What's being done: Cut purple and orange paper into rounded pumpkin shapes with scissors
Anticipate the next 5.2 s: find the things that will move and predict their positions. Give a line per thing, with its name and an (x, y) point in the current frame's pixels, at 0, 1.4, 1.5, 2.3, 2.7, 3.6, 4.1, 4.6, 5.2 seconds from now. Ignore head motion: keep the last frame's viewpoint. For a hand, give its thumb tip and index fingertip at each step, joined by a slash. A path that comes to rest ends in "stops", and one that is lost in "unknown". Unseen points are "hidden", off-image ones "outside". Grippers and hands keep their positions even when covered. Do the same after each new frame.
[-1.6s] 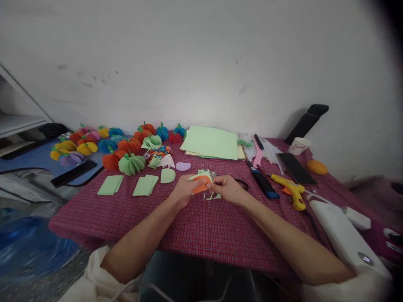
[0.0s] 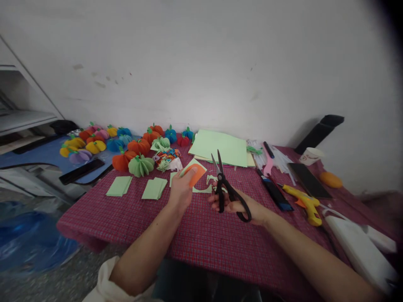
orange paper template: (196, 174) (197, 175) (197, 175) (197, 175) (198, 175) (200, 176) (205, 181) (207, 184) (206, 184)
folded light green paper: (194, 169) (195, 170) (195, 170) (196, 170) (196, 170) (199, 171) (203, 175) stops
black scissors: (225, 187) (219, 194) (219, 194) (220, 193) (222, 193) (226, 193) (232, 197) stops
left hand: (197, 168)/(196, 170) (199, 171)/(198, 171) (199, 171)/(198, 172) (199, 171)/(198, 171) (199, 171)/(198, 172) (202, 172)/(201, 174) (208, 177)/(207, 177) (211, 180)/(212, 178) (210, 179)/(211, 178)
right hand: (226, 210)/(215, 186) (217, 202)/(212, 195) (216, 202)/(211, 195) (218, 202)/(212, 193) (220, 203)/(214, 195) (227, 204)/(219, 196) (234, 208)/(222, 196) (233, 207)/(222, 197) (230, 207)/(221, 197)

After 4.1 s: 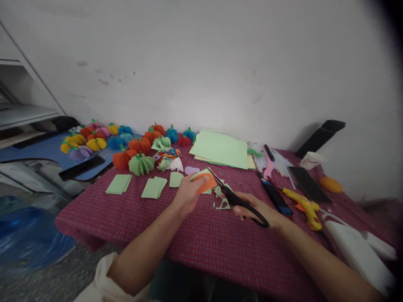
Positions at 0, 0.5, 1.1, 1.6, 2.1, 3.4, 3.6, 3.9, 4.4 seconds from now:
orange paper template: (205, 181) (207, 184) (207, 184) (208, 185) (210, 189) (212, 191) (212, 193) (214, 194) (215, 196)
folded light green paper: (204, 175) (205, 178) (206, 177) (206, 177) (208, 180) (209, 183) (210, 184) (211, 186) (212, 188)
black scissors: (232, 198) (232, 198) (230, 197) (232, 197) (237, 200) (235, 200) (238, 201) (241, 202) (246, 201)
left hand: (209, 178)/(208, 177) (211, 181)/(213, 179) (211, 180)/(212, 179) (213, 181)/(213, 179) (215, 184)/(215, 183) (217, 187)/(217, 185) (218, 188)/(218, 187) (220, 191)/(220, 189) (221, 193)/(222, 191)
right hand: (234, 210)/(222, 198) (234, 209)/(223, 198) (230, 208)/(221, 198) (232, 209)/(223, 199) (240, 212)/(230, 205) (239, 212)/(228, 206) (241, 213)/(231, 207) (245, 215)/(235, 209) (250, 214)/(238, 208)

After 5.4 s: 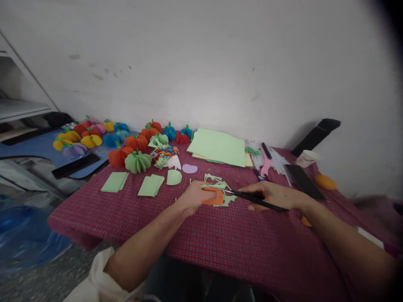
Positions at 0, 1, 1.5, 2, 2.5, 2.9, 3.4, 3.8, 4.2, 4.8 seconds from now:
orange paper template: (213, 196) (213, 197) (213, 198) (214, 194) (210, 171) (207, 174) (204, 177) (203, 178) (196, 175) (195, 175)
folded light green paper: (212, 188) (211, 188) (209, 190) (211, 186) (208, 163) (210, 165) (207, 168) (207, 167) (197, 164) (196, 165)
black scissors: (247, 197) (234, 179) (220, 183) (223, 180) (231, 164) (228, 167) (224, 171) (223, 172) (223, 184) (217, 193)
left hand: (220, 195)/(220, 192) (220, 195)/(217, 195) (220, 198)/(218, 198) (221, 195)/(220, 194) (209, 173)/(209, 169) (209, 173)/(210, 172) (210, 174)/(209, 171) (209, 174)/(209, 173) (201, 170)/(201, 169) (200, 169)/(199, 170)
right hand: (251, 210)/(235, 197) (230, 194)/(229, 181) (219, 194)/(213, 182) (223, 193)/(217, 178) (220, 173)/(223, 166) (217, 176)/(221, 167) (212, 180)/(218, 170) (212, 180)/(218, 170) (220, 195)/(215, 186) (214, 204)/(211, 199)

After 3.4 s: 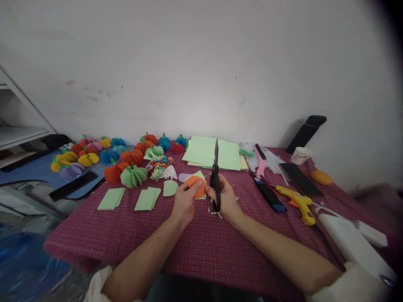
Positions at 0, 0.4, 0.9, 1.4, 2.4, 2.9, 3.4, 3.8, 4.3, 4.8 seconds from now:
orange paper template: (196, 186) (196, 187) (189, 185) (188, 184) (187, 185) (189, 186) (190, 187) (193, 189) (195, 190) (197, 191)
folded light green paper: (199, 176) (198, 176) (189, 174) (188, 174) (187, 175) (188, 176) (190, 177) (194, 178) (197, 179) (198, 180)
black scissors: (215, 178) (215, 179) (215, 191) (210, 201) (209, 200) (211, 200) (215, 200) (218, 199) (222, 200) (226, 200)
left hand: (202, 182)/(201, 179) (201, 182)/(201, 182) (193, 179)/(193, 179) (192, 179)/(191, 179) (192, 179)/(192, 180) (192, 180)/(192, 180) (195, 181)/(195, 181) (198, 183)/(198, 184) (201, 185)/(201, 185) (203, 187)/(202, 186)
right hand: (204, 188)/(210, 177) (204, 188)/(210, 177) (213, 203)/(209, 194) (208, 212)/(206, 207) (207, 210)/(202, 203) (209, 210)/(205, 205) (213, 211)/(208, 205) (216, 211)/(210, 204) (222, 211)/(216, 207) (227, 212)/(219, 206)

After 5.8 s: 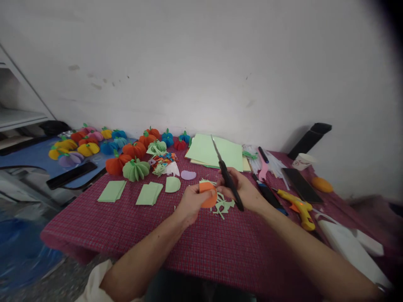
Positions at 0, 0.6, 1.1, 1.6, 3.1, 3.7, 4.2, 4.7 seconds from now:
orange paper template: (208, 195) (210, 196) (210, 194) (209, 195) (206, 196) (208, 199) (210, 203) (210, 205)
black scissors: (227, 177) (222, 179) (225, 177) (227, 179) (228, 204) (235, 204) (242, 204) (244, 204)
left hand: (216, 192)/(216, 191) (220, 195)/(219, 195) (212, 186)/(213, 185) (211, 186)/(211, 187) (208, 186)/(206, 189) (212, 189)/(207, 192) (215, 193)/(211, 195) (217, 194)/(213, 196)
right hand: (219, 192)/(220, 176) (218, 194)/(216, 177) (215, 190)/(219, 175) (219, 190)/(218, 177) (229, 215)/(222, 212) (237, 216)/(228, 212) (245, 216)/(240, 215) (248, 216)/(239, 212)

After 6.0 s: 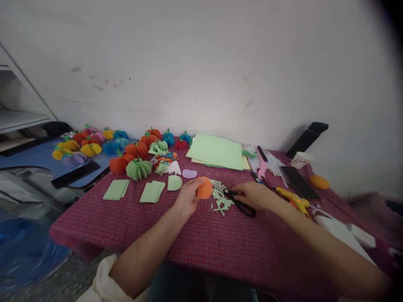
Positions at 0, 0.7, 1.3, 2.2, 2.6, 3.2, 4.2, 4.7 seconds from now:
orange paper template: (204, 188) (207, 181) (209, 180) (209, 181) (202, 190) (192, 210) (189, 206) (191, 205)
folded light green paper: hidden hidden hidden (197, 175) (171, 174) (176, 182) stops
left hand: (205, 180)/(204, 180) (201, 174)/(207, 176) (203, 175)/(208, 179) (191, 173)/(190, 173) (165, 175)/(161, 166) (170, 179)/(169, 174) (150, 191)/(144, 193) (152, 195)/(147, 189)

